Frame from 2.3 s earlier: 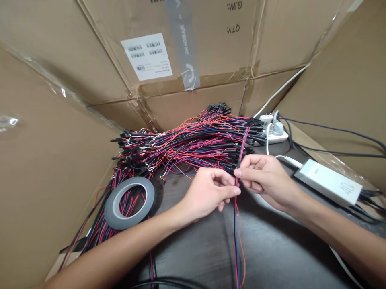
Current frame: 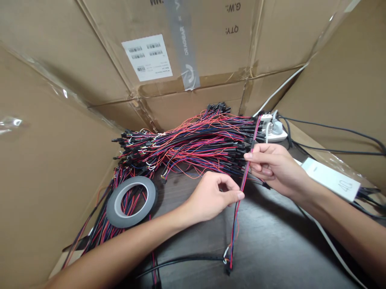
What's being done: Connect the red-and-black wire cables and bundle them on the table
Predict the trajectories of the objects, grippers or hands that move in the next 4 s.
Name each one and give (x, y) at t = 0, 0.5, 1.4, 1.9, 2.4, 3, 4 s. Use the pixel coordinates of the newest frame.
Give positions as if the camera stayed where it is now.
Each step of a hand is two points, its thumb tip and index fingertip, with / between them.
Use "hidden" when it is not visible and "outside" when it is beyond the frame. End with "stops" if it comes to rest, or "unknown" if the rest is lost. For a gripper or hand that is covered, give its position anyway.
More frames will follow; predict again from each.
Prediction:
red-and-black wire harness: (245, 178) (249, 175) (256, 172) (260, 172) (262, 172) (263, 168) (239, 183)
left hand: (251, 197)/(239, 200) (253, 201)/(241, 203) (249, 206)/(244, 208) (254, 209)/(245, 210) (255, 213)/(245, 215) (253, 209)/(242, 209) (253, 186)/(241, 192)
right hand: (243, 156)/(260, 164) (250, 149)/(269, 157) (260, 141)/(280, 148) (266, 138)/(283, 145) (269, 137)/(285, 143) (271, 134)/(289, 140) (231, 171)/(248, 180)

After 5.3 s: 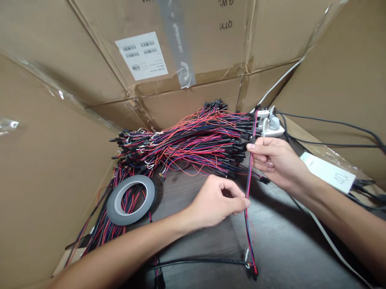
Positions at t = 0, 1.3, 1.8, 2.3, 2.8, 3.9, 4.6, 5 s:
red-and-black wire harness: (249, 178) (261, 171) (244, 175) (244, 180) (243, 176) (241, 173) (239, 172) (239, 170)
left hand: (261, 207)/(245, 208) (261, 213)/(247, 212) (253, 200)/(240, 203) (248, 202)/(238, 202) (243, 190)/(238, 195) (243, 189)/(248, 190) (240, 186)/(246, 187) (241, 188)/(248, 184)
right hand: (245, 147)/(264, 157) (262, 135)/(281, 138) (244, 153)/(250, 158) (245, 178)/(244, 173) (243, 168)/(252, 171) (240, 169)/(247, 171) (239, 174)/(244, 174) (235, 172)/(242, 172)

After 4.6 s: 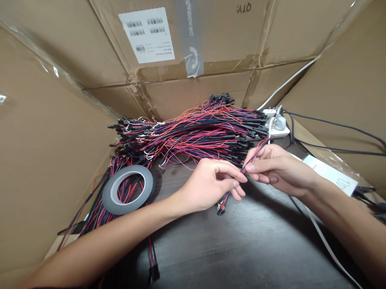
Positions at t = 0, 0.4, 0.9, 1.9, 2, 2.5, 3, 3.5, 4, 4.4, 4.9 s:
left hand: (243, 184)/(250, 185) (244, 186)/(252, 182) (247, 192)/(260, 176) (246, 193)/(260, 177) (246, 194)/(259, 178) (249, 202)/(258, 178) (248, 193)/(260, 180) (244, 191)/(258, 183) (237, 191)/(257, 184) (235, 192)/(256, 183) (239, 192)/(251, 186)
right hand: (244, 171)/(248, 171) (240, 169)/(246, 169) (243, 162)/(254, 166) (243, 162)/(256, 166) (243, 161)/(256, 166) (244, 162)/(257, 165) (243, 161)/(255, 166) (240, 164)/(254, 168) (238, 167)/(254, 170) (240, 165)/(254, 167) (243, 161)/(256, 164)

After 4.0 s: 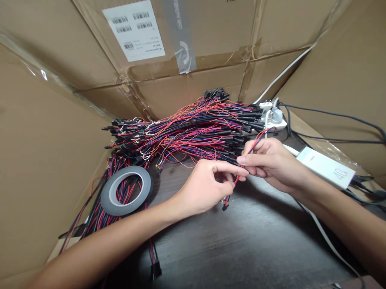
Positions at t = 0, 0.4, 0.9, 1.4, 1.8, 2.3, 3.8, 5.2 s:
red-and-black wire harness: (241, 167) (241, 165) (242, 164) (241, 165) (239, 168) (238, 170) (234, 170) (226, 164)
left hand: (233, 187)/(253, 178) (232, 188)/(252, 178) (236, 187)/(247, 182) (243, 177)/(241, 171) (242, 173)/(238, 177) (241, 177)/(236, 166) (238, 183)/(246, 182) (230, 173)/(238, 155)
right hand: (233, 163)/(249, 165) (235, 161)/(249, 162) (237, 157)/(251, 159) (236, 159)/(250, 160) (233, 165)/(246, 166) (232, 165)/(245, 166) (226, 168)/(240, 173) (230, 167)/(236, 172)

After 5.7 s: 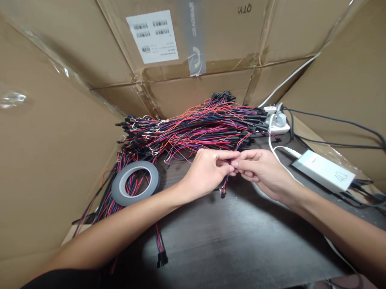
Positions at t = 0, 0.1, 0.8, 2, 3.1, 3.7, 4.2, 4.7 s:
red-and-black wire harness: (232, 161) (232, 161) (233, 160) (232, 158) (230, 159) (227, 154) (230, 158) (230, 159)
left hand: (233, 168)/(244, 154) (234, 169)/(245, 155) (238, 169)/(243, 151) (234, 166)/(239, 146) (234, 168)/(239, 148) (234, 161)/(234, 141) (237, 167)/(239, 145) (236, 168)/(239, 146)
right hand: (229, 165)/(237, 170) (230, 165)/(237, 171) (234, 162)/(238, 167) (224, 207)/(223, 214) unknown

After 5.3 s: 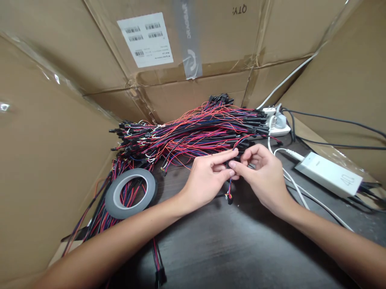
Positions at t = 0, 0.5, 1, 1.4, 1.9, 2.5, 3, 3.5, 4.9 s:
red-and-black wire harness: (230, 165) (233, 167) (234, 167) (239, 169) (247, 173) (242, 167) (236, 166) (237, 151) (258, 135)
small strip of black tape: (228, 165) (230, 168) (235, 170) (239, 171) (247, 174) (241, 167) (235, 168) hidden hidden
left hand: (237, 173)/(240, 150) (238, 175)/(244, 153) (235, 174)/(248, 154) (239, 178)/(256, 156) (260, 188)/(265, 156) (251, 179)/(258, 149) (243, 175)/(244, 149) (227, 161)/(228, 161) (217, 151)/(214, 158)
right hand: (229, 163)/(242, 161) (230, 165)/(233, 170) (228, 168)/(233, 170) (233, 174)/(234, 174) (246, 176)/(241, 177) (240, 168)/(243, 173) (235, 167)/(238, 173) (251, 143)/(254, 149) (321, 105)/(323, 116)

